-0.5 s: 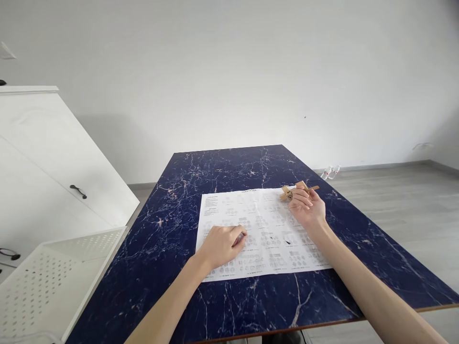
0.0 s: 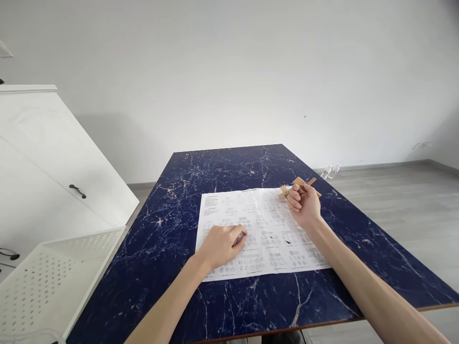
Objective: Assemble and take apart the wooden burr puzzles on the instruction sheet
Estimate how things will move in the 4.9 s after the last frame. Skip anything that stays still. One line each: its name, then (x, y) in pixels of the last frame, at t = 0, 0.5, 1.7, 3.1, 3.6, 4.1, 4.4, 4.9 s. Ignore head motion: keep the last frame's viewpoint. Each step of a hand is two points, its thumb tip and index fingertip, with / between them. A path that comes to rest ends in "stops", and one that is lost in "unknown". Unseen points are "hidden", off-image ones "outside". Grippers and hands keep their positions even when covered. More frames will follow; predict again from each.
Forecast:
flat wooden puzzle piece with side notch: (302, 184) (259, 199) (239, 214) (236, 211) (242, 221) (242, 224) (240, 223) (245, 228)
flat wooden puzzle piece with centre slot: hidden (256, 199) (241, 226) (237, 224) (241, 216) (243, 217) (240, 214) (240, 218)
flat wooden puzzle piece with multiple notches: (308, 184) (263, 200) (250, 218) (248, 216) (244, 220) (244, 220) (246, 218) (243, 221)
left hand: (244, 237)/(245, 239) (242, 231)/(243, 229) (247, 235)/(249, 213) (243, 233)/(247, 208) (257, 241)/(243, 204) (256, 240)/(243, 204) (253, 239)/(241, 201) (258, 247)/(241, 206)
right hand: (299, 184)/(299, 190) (254, 212)/(263, 234) (249, 234)/(264, 246) (245, 232)/(259, 241) (253, 210)/(259, 227) (248, 214)/(252, 229) (249, 212)/(257, 228) (254, 211)/(252, 224)

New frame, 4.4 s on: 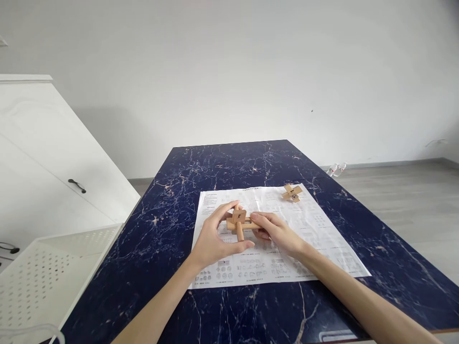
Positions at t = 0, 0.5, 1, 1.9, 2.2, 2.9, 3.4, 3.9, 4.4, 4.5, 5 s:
flat wooden puzzle piece with side notch: (239, 227) (244, 233) (241, 239) (240, 229) (240, 228) (230, 216) (199, 206) stops
flat wooden puzzle piece with centre slot: (240, 217) (240, 221) (236, 227) (235, 218) (236, 220) (237, 223) stops
left hand: (253, 245)/(241, 202) (258, 254)/(241, 207) (256, 254)/(245, 214) (244, 226)/(241, 213) (254, 248)/(239, 207) (242, 229)/(228, 199) (209, 209)/(191, 196) (210, 209)/(193, 195) (243, 231)/(239, 211) (246, 233)/(241, 214) (245, 231)/(241, 224)
right hand: (250, 214)/(257, 231) (255, 213)/(252, 227) (245, 228)/(249, 233) (248, 220)/(251, 226) (249, 221)/(251, 226) (249, 221)/(251, 227) (248, 220)/(252, 227) (248, 222)/(252, 228) (249, 220)/(250, 225) stops

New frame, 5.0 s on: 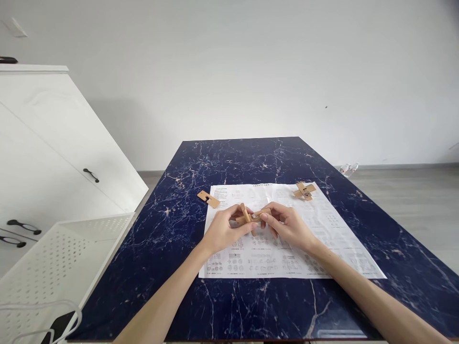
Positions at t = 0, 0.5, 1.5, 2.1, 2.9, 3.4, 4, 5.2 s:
flat wooden puzzle piece with centre slot: (248, 219) (248, 220) (246, 218) (250, 219) (247, 213) (246, 212) (244, 210) (235, 211)
flat wooden puzzle piece with multiple notches: (254, 217) (255, 216) (257, 212) (260, 213) (260, 209) (261, 209) (260, 208) (258, 199)
left hand: (258, 224)/(254, 217) (257, 223)/(251, 219) (257, 221)/(252, 218) (251, 216)/(255, 213) (247, 209)/(254, 206) (243, 205)/(254, 204) (242, 204)/(252, 202) (234, 202)/(238, 200)
right hand: (260, 214)/(258, 219) (265, 211)/(265, 219) (268, 206)/(269, 218) (268, 206)/(270, 219) (267, 203)/(269, 216) (269, 204)/(273, 217) (270, 203)/(274, 216) (269, 203)/(267, 209)

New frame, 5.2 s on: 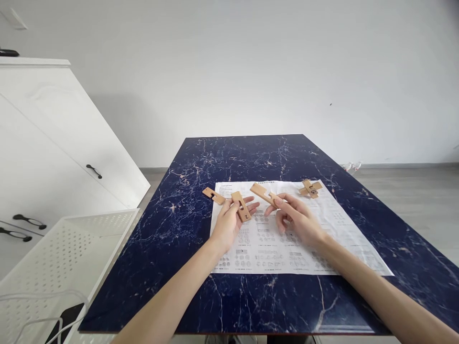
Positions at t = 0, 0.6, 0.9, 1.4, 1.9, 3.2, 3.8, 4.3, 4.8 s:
flat wooden puzzle piece with centre slot: (241, 206) (247, 207) (248, 212) (209, 192) (208, 190) (215, 200) (216, 203) (209, 202) (209, 202)
flat wooden puzzle piece with multiple notches: (265, 195) (258, 204) (259, 208) (218, 189) (216, 189) (223, 188) stops
left hand: (240, 198)/(245, 196) (250, 200)/(255, 195) (256, 202)/(259, 201) (217, 186)/(209, 183) (214, 187)/(208, 184) (209, 188)/(204, 178) (214, 193)/(206, 180) (250, 219)/(260, 223) (254, 227)/(261, 236)
right hand: (277, 199)/(274, 204) (260, 217)/(270, 226) (258, 223)/(270, 229) (260, 221)/(264, 228) (261, 220)/(265, 227) (261, 222)/(264, 228) (261, 222)/(264, 228) (288, 194)/(287, 192) (300, 197)/(299, 182)

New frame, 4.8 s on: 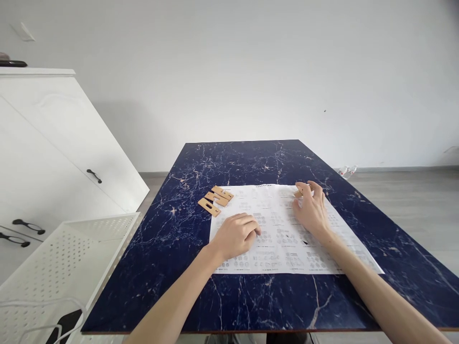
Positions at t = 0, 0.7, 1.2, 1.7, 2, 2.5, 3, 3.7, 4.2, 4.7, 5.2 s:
chunky wooden cross burr puzzle: (304, 193) (276, 198) (262, 208) (260, 206) (261, 210) (267, 223) (259, 217) (262, 212) (268, 216) (276, 230) (261, 206)
left hand: (252, 229)/(259, 238) (251, 226)/(259, 232) (270, 227)/(257, 199) (269, 225)/(261, 199) (271, 229)/(263, 204) (282, 252)/(275, 217) (271, 236)/(266, 211) (273, 231)/(264, 207) (277, 239)/(273, 214) (292, 267)/(292, 227) (270, 222)/(261, 202)
right hand: (296, 200)/(295, 186) (277, 200)/(278, 194) (268, 215)/(266, 202) (266, 214)/(264, 205) (265, 215)/(266, 217) (270, 236)/(265, 244) (259, 231)/(259, 236) (264, 224)/(261, 235) (272, 231)/(268, 243) (282, 256)/(269, 263) (268, 214)/(259, 227)

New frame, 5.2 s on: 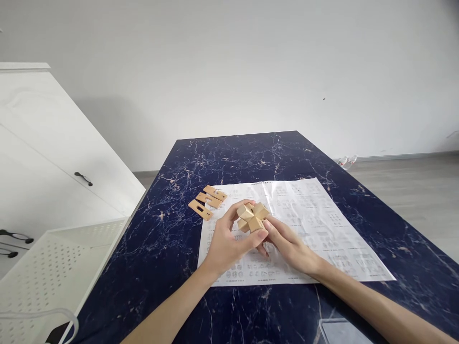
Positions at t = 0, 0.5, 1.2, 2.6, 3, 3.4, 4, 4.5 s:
chunky wooden cross burr puzzle: (252, 217) (253, 221) (260, 232) (259, 234) (257, 228) (261, 230) (264, 238) (263, 235)
left hand: (265, 232)/(255, 206) (266, 237)/(257, 211) (274, 258)/(271, 223) (275, 263)/(271, 222) (273, 250)/(264, 215) (279, 249)/(264, 214) (280, 266)/(270, 221) (279, 262)/(267, 217)
right hand: (262, 221)/(253, 236) (262, 224)/(258, 243) (266, 249)/(270, 263) (260, 247)/(262, 260) (253, 235)/(248, 243) (260, 235)/(252, 234) (260, 240)/(259, 248) (261, 236)/(255, 243)

